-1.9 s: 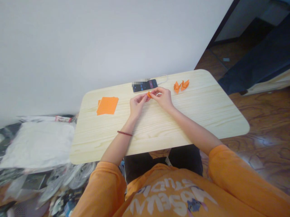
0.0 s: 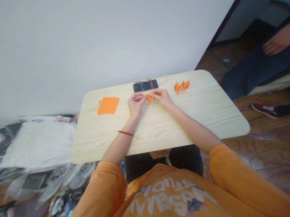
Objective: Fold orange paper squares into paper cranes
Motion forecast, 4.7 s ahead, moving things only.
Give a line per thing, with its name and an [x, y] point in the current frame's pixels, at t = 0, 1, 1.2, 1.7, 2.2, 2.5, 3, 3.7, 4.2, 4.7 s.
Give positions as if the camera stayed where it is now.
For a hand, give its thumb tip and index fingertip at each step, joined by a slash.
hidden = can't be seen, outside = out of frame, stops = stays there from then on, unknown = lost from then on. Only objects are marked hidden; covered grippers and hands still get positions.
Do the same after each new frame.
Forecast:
left hand: [147, 96]/[143, 95] [148, 99]/[142, 97] [149, 98]/[144, 97] [151, 102]/[143, 98] [151, 100]/[148, 93] [151, 99]/[148, 94] [150, 99]/[148, 95] [149, 97]/[145, 94] stops
right hand: [149, 94]/[150, 95] [149, 97]/[150, 93] [149, 96]/[151, 93] [150, 97]/[150, 93] [154, 92]/[156, 90] [153, 93]/[155, 90] [153, 93]/[155, 90] [149, 95]/[149, 95] [150, 92]/[149, 95] [151, 94]/[150, 96]

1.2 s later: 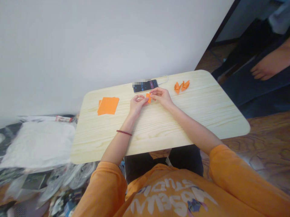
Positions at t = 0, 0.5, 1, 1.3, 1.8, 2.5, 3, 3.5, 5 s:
left hand: [149, 98]/[144, 98] [151, 102]/[143, 99] [151, 100]/[147, 93] [151, 99]/[148, 95] [150, 99]/[148, 95] [149, 97]/[145, 94] stops
right hand: [149, 96]/[150, 93] [150, 97]/[150, 94] [154, 92]/[156, 90] [153, 93]/[155, 90] [153, 93]/[154, 90] [149, 95]/[149, 95] [150, 92]/[149, 96] [151, 94]/[150, 96] [150, 95]/[151, 96]

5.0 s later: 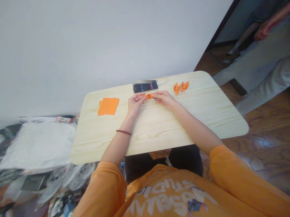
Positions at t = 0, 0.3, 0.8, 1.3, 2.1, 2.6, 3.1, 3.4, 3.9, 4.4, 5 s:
orange paper crane: [149, 96] [149, 96] [149, 95] [149, 95] [149, 97] [150, 98] [150, 100] [149, 101] [148, 101] stops
left hand: [148, 96]/[145, 95] [147, 97]/[144, 94] [147, 96]/[143, 95] [149, 98]/[144, 96] [147, 98]/[146, 95] [149, 98]/[148, 93] [152, 101]/[151, 97] [151, 100]/[149, 98] [150, 99]/[149, 99] [151, 100]/[150, 102] [152, 102]/[150, 103]
right hand: [150, 96]/[151, 96] [152, 95]/[151, 94] [152, 95]/[150, 93] [151, 96]/[152, 94] [150, 97]/[152, 95] [151, 96]/[153, 96] [151, 98]/[153, 96] [152, 93]/[153, 90] [151, 95]/[149, 95] [152, 98]/[152, 97] [152, 99]/[153, 99]

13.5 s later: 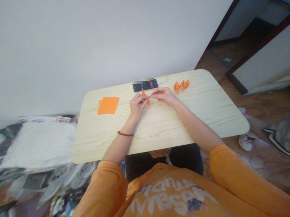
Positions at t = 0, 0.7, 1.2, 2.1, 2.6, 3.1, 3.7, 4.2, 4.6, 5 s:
left hand: [149, 98]/[150, 98] [151, 98]/[150, 98] [150, 98]/[150, 99] [151, 98]/[149, 98] [151, 98]/[148, 96] [150, 98]/[148, 95] [151, 102]/[146, 95] [146, 97]/[140, 91] [145, 95]/[141, 92] [146, 97]/[142, 94]

